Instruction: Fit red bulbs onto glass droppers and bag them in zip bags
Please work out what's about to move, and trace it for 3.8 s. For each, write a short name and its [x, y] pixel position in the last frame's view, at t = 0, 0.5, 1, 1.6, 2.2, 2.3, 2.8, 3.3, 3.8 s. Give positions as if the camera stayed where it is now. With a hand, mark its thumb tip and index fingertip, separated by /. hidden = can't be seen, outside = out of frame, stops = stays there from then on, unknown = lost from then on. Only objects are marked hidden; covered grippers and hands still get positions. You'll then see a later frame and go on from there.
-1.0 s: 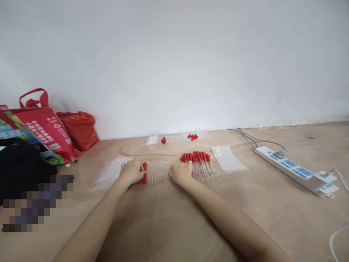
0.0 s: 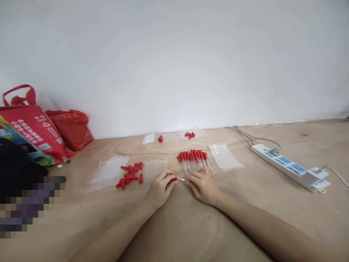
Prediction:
red rubber bulb: [173, 180] [177, 187] [177, 190] [175, 179] [174, 158] stops
clear glass dropper tube: [184, 180] [185, 183] [184, 187] [184, 182] hidden hidden hidden [177, 169] [177, 169]
red rubber bulb: hidden hidden hidden hidden hidden hidden [139, 173] [169, 171] [178, 184]
clear glass dropper tube: hidden hidden hidden hidden hidden hidden hidden [188, 171] [188, 179]
left hand: [175, 181]/[178, 181] [179, 185]/[179, 189] [180, 190]/[180, 193] [171, 181]/[173, 174] [140, 182]/[140, 178] [141, 183]/[140, 177] [136, 177]/[140, 175] [164, 176]/[173, 169] [179, 185]/[181, 186]
right hand: [188, 183]/[184, 181] [193, 182]/[183, 181] [188, 187]/[185, 189] [186, 182]/[185, 186] [176, 165]/[177, 161] [172, 164]/[173, 163] [167, 168]/[166, 170] [192, 173]/[190, 173] [196, 181]/[193, 182]

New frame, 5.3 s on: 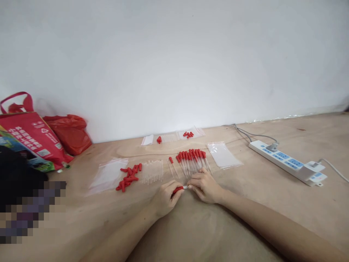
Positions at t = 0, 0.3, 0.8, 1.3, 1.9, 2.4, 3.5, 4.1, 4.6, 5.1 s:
red rubber bulb: [177, 190] [177, 173] [175, 158] stops
clear glass dropper tube: [186, 187] [186, 176] hidden hidden hidden [178, 168] [178, 168] [178, 168] [178, 168] hidden
red rubber bulb: hidden hidden hidden [138, 166] [137, 159] [166, 172] [172, 183] [173, 191] [178, 177] [176, 157]
clear glass dropper tube: hidden hidden hidden hidden [169, 164] [184, 175] [183, 180] [183, 187] [186, 179] hidden
left hand: [182, 191]/[184, 193] [173, 182]/[173, 170] [139, 166]/[137, 166] [139, 166]/[140, 163] [139, 162]/[139, 160] [167, 174]/[164, 172] [176, 184]/[179, 184] [179, 190]/[181, 191] [175, 183]/[178, 174] [176, 187]/[176, 190]
right hand: [190, 187]/[189, 191] [188, 177]/[188, 180] [176, 164]/[178, 162] [160, 167]/[163, 169] [171, 168]/[173, 169] [189, 178]/[187, 178] [191, 181]/[183, 181] [189, 186]/[183, 186] [189, 180]/[190, 182] [177, 162]/[177, 160]

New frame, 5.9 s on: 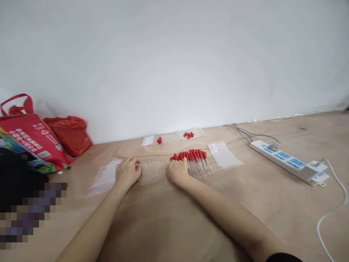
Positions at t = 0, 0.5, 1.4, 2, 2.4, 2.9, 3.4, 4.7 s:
red rubber bulb: hidden [137, 169] [173, 178] [173, 178] [174, 185] [174, 190] [175, 180] hidden
clear glass dropper tube: hidden [182, 173] [185, 176] [185, 180] [184, 181] [184, 186] [185, 182] hidden
left hand: [141, 164]/[140, 164] [140, 168]/[138, 170] [175, 178]/[169, 178] [176, 181]/[178, 178] [178, 185]/[181, 187] [180, 190]/[182, 191] [174, 181]/[176, 175] [138, 172]/[134, 174]
right hand: [173, 168]/[173, 170] [186, 175]/[189, 177] [191, 180]/[186, 178] [190, 183]/[185, 181] [196, 181]/[184, 179] [190, 186]/[186, 188] [188, 183]/[188, 184] [165, 166]/[169, 168]

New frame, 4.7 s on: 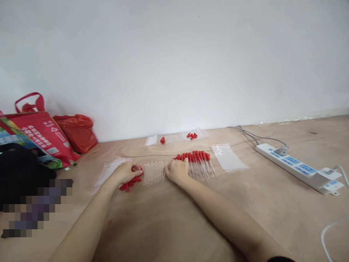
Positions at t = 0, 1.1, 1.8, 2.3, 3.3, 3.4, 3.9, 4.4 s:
red rubber bulb: [134, 169] [165, 179] [174, 183] [176, 188] [183, 164] [191, 158] hidden hidden
clear glass dropper tube: hidden [186, 175] [183, 182] [182, 187] [191, 168] [197, 164] hidden hidden
red rubber bulb: hidden hidden hidden hidden hidden hidden [160, 192] [148, 179]
left hand: [140, 172]/[137, 173] [167, 179]/[167, 180] [175, 184]/[177, 183] [177, 190]/[179, 194] [170, 192]/[173, 182] [164, 190]/[168, 184] [158, 191]/[162, 192] [150, 182]/[150, 181]
right hand: [167, 166]/[172, 168] [189, 177]/[189, 178] [187, 184]/[185, 184] [185, 187]/[181, 189] [194, 170]/[192, 172] [196, 162]/[194, 164] [188, 159]/[189, 158] [159, 169]/[163, 168]

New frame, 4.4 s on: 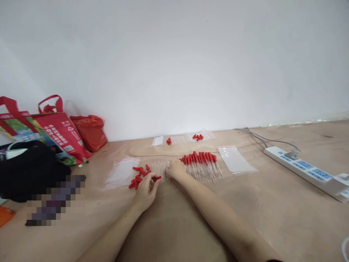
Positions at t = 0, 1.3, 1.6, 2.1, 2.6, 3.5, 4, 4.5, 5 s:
red rubber bulb: [156, 178] [181, 186] [183, 189] [185, 194] [189, 166] [185, 162] hidden hidden hidden
clear glass dropper tube: hidden [190, 185] [190, 188] [192, 192] [197, 173] hidden hidden hidden hidden
red rubber bulb: hidden hidden hidden hidden hidden hidden [147, 170] [168, 168] [180, 180]
clear glass dropper tube: hidden hidden hidden hidden hidden hidden hidden [184, 167] [190, 181]
left hand: [158, 180]/[159, 179] [184, 188]/[187, 188] [186, 191]/[187, 193] [188, 194]/[188, 198] [180, 186]/[179, 177] [175, 179]/[174, 183] [147, 173]/[146, 174] [170, 171]/[171, 164] [184, 182]/[177, 183]
right hand: [166, 168]/[170, 167] [195, 186]/[192, 188] [195, 187]/[192, 189] [194, 191]/[194, 195] [199, 175]/[198, 177] [184, 165]/[185, 165] [169, 170]/[170, 166] [190, 174]/[185, 167] [196, 184]/[193, 184]

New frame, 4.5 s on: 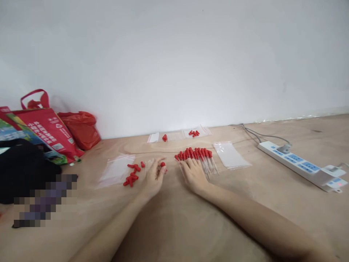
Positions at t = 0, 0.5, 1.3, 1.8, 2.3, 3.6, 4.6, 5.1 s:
red rubber bulb: [162, 164] [175, 176] [175, 185] [178, 190] [196, 155] hidden hidden hidden
clear glass dropper tube: [179, 164] [185, 177] [185, 182] [187, 188] [202, 163] hidden hidden hidden
pile of red rubber bulbs: [133, 174] [133, 174] [133, 174] [133, 174] [133, 174] [138, 169] [160, 170] [157, 170]
bunch of clear glass tubes: [152, 164] [152, 164] [152, 164] [152, 164] [152, 164] [152, 164] [168, 164] [167, 166]
left hand: [165, 168]/[166, 161] [179, 179]/[172, 179] [180, 185]/[182, 186] [183, 190]/[184, 192] [178, 184]/[179, 176] [142, 166]/[142, 161] [168, 169]/[169, 166] [161, 165]/[161, 164]
right hand: [185, 170]/[180, 163] [191, 180]/[188, 180] [193, 182]/[187, 183] [190, 188]/[189, 190] [200, 158]/[200, 161] [167, 175]/[167, 175] [173, 174]/[173, 170] [174, 172]/[174, 169]

